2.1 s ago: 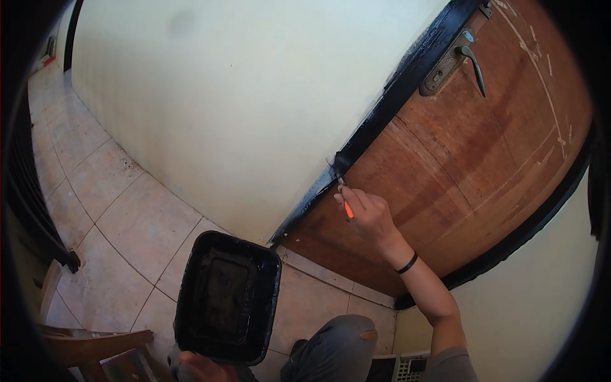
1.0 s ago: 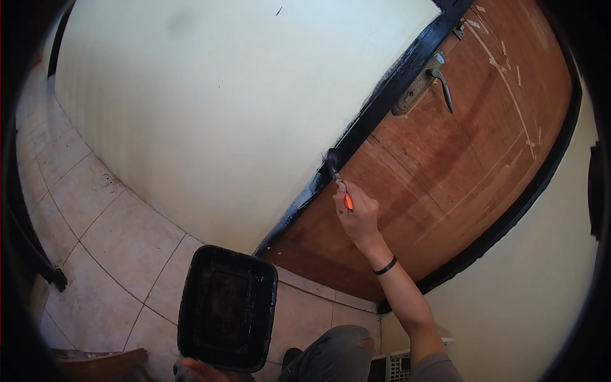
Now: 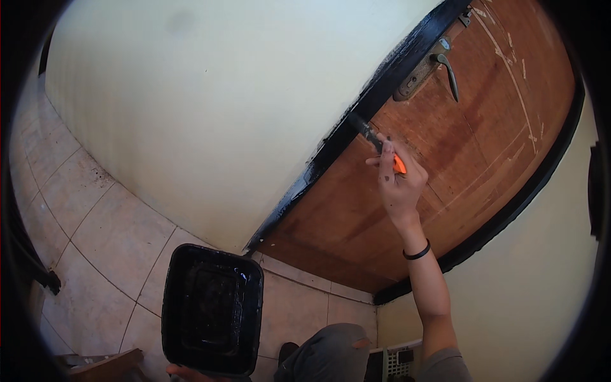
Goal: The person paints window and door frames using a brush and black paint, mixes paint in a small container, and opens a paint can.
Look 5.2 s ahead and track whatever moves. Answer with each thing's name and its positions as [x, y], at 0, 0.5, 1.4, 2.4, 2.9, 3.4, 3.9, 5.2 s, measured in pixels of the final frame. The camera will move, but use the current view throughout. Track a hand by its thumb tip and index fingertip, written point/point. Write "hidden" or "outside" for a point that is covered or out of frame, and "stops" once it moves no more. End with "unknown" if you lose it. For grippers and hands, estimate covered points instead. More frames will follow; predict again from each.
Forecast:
small black plastic tray: [213, 310] [200, 319] [193, 314] [188, 283] [184, 285] [184, 290] [171, 294] [195, 250]
black-stained paintbrush with orange tip: [377, 142] [324, 191] [311, 219] [442, 87] [415, 99] [360, 150] [399, 120] [313, 269]
left hand: [205, 360]/[166, 346] [206, 359]/[166, 340] [205, 351]/[168, 326] [155, 326]/[157, 298] [148, 316]/[155, 291] [145, 317]/[154, 293] [135, 330]/[142, 306] [185, 258]/[187, 256]
right hand: [379, 150]/[378, 143] [327, 191]/[328, 186] [312, 226]/[317, 214] [432, 92]/[437, 83] [413, 104]/[414, 96] [356, 160]/[364, 148] [387, 133]/[399, 124] [319, 280]/[318, 274]

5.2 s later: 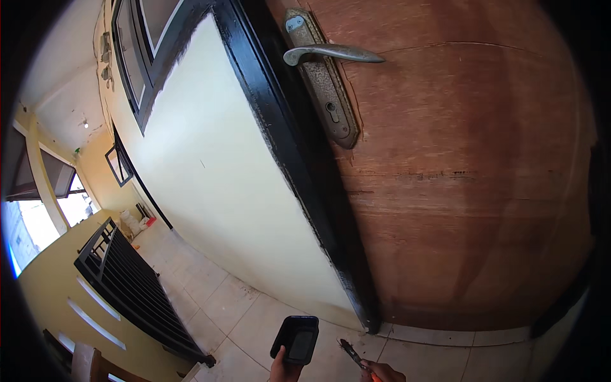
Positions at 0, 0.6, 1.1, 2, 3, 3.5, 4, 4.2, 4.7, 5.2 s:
small black plastic tray: [296, 340] [153, 311] [34, 176] [82, 183] [98, 197] [100, 203] [112, 193] [120, 188] [136, 177] [153, 165]
black-stained paintbrush with orange tip: [359, 361] outside outside [178, 206] [156, 206] [150, 203] hidden hidden hidden hidden
left hand: [282, 347]/[293, 344] [125, 320]/[156, 323] unknown
right hand: [362, 371]/[367, 365] outside/[451, 381] unknown

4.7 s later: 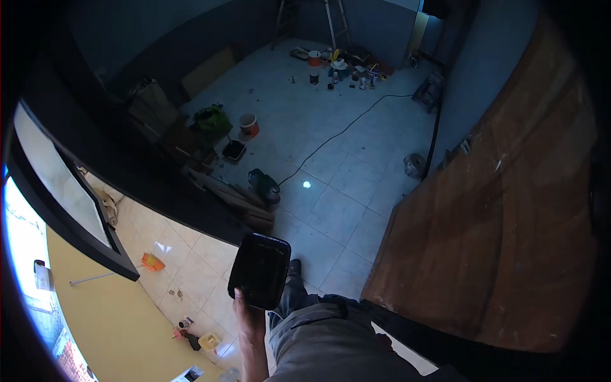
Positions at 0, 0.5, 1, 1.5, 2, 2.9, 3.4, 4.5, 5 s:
small black plastic tray: [260, 271] [299, 142] [314, 74] [291, 44] [280, 28] [246, 39] [221, 63] [253, 144] [256, 142]
black-stained paintbrush with orange tip: hidden hidden [392, 147] [375, 135] hidden hidden hidden [229, 128] [228, 129]
left hand: [231, 293]/[241, 274] [286, 163]/[287, 171] [300, 93]/[303, 102] [278, 57]/[283, 62] [268, 39]/[272, 42] [239, 53]/[244, 59] [223, 78]/[224, 87] [256, 153]/[259, 158] [250, 154]/[251, 160]
right hand: [368, 338]/[371, 340] [375, 284]/[379, 289] [391, 140]/[394, 147] [368, 128]/[373, 135] [360, 112]/[364, 118] [331, 64]/[335, 67] [313, 52]/[318, 54] [231, 131]/[230, 128] [227, 136]/[225, 135]

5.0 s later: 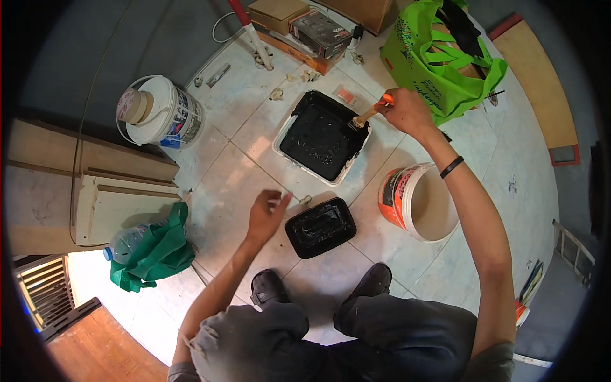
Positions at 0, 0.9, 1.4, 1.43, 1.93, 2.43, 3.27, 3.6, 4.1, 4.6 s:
black-stained paintbrush with orange tip: [411, 115] [415, 153] [407, 225] [402, 234] [421, 241] [403, 253] [404, 255] [409, 250] [408, 255] [414, 254]
square white paint tub: [322, 137] [300, 126] [280, 145] [280, 145] [296, 177] [323, 208] [342, 222] [341, 221] [333, 219] [329, 217]
wooden paintbrush with orange tip: [368, 115] [348, 125] [315, 171] [313, 185] [344, 201] [331, 227] [332, 239] [337, 226] [339, 229] [347, 222]
left hand: [292, 198]/[279, 195] [267, 160]/[266, 168] [238, 196]/[232, 182] [238, 197]/[231, 182] [260, 223]/[238, 200] [285, 245]/[262, 221] [304, 252]/[282, 234] [303, 250]/[279, 234] [298, 245]/[275, 227] [295, 244]/[270, 225]
right hand: [378, 107]/[386, 103] [378, 149]/[369, 136] [349, 220]/[348, 210] [346, 232]/[340, 223] [371, 236]/[369, 228] [367, 256]/[356, 245] [368, 266]/[358, 257] [370, 258]/[360, 249] [374, 260]/[366, 249] [376, 253]/[372, 245]

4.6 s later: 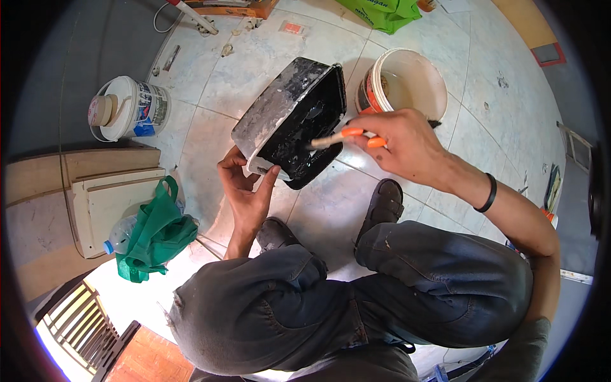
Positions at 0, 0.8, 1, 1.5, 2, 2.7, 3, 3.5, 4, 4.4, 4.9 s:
small black plastic tray: [315, 169] [315, 169] [315, 169] [315, 169] [315, 169] [315, 169] [315, 169] [370, 159] [472, 205] [465, 248] [491, 264]
black-stained paintbrush with orange tip: [401, 135] [421, 116] [396, 105] [362, 14] [551, 179] [513, 318] [497, 310] [515, 266] [519, 263] [520, 276] [516, 279]
square white paint tub: [290, 119] [265, 116] [265, 110] [259, 54] [262, 45] [296, 65] stops
wooden paintbrush with orange tip: [330, 139] [343, 108] [319, 90] [307, 40] [296, 43] [296, 43] hidden hidden hidden hidden hidden
left hand: [275, 169]/[243, 157] [236, 154]/[228, 150] [230, 148]/[230, 144] [228, 84]/[237, 84] [229, 66]/[235, 69] [309, 170]/[306, 166] [353, 160]/[342, 157] [349, 157]/[337, 152] [456, 190]/[453, 190] [458, 230]/[455, 224] [488, 262]/[523, 240]
right hand: [357, 145]/[349, 137] [371, 89]/[368, 97] [341, 76]/[342, 83] [335, 23]/[352, 27] [566, 124]/[550, 114] [539, 298]/[533, 298] [519, 294]/[511, 297] [518, 247]/[522, 253] [518, 246]/[525, 248] [512, 262]/[526, 254] [503, 274]/[523, 252]

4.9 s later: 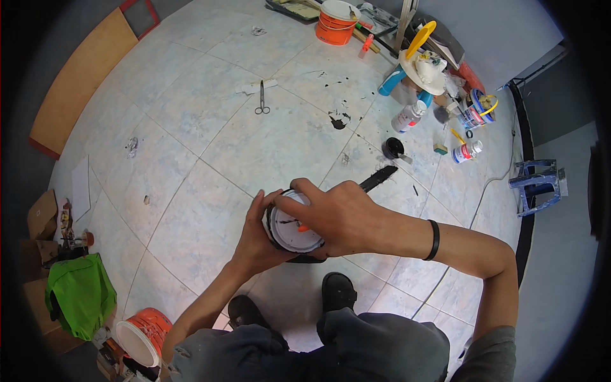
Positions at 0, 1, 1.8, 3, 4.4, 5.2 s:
black-stained paintbrush with orange tip: [351, 196] [395, 214] [401, 216] [401, 217] [363, 243] [371, 182]
blue and red paint can: [291, 225] [250, 236] [252, 237] [256, 238] [275, 241] [311, 174]
round paint can lid: [295, 223] [369, 210] [379, 214] [380, 215] [311, 246] [325, 165]
left hand: [304, 253]/[264, 192] [257, 251]/[262, 224] [256, 247]/[270, 234] [260, 249]/[278, 237] [293, 263]/[258, 219] [317, 196]/[296, 144]
right hand: [319, 249]/[282, 199] [359, 245]/[371, 178] [364, 248]/[379, 184] [363, 249]/[380, 185] [316, 280]/[313, 220] [324, 200]/[335, 146]

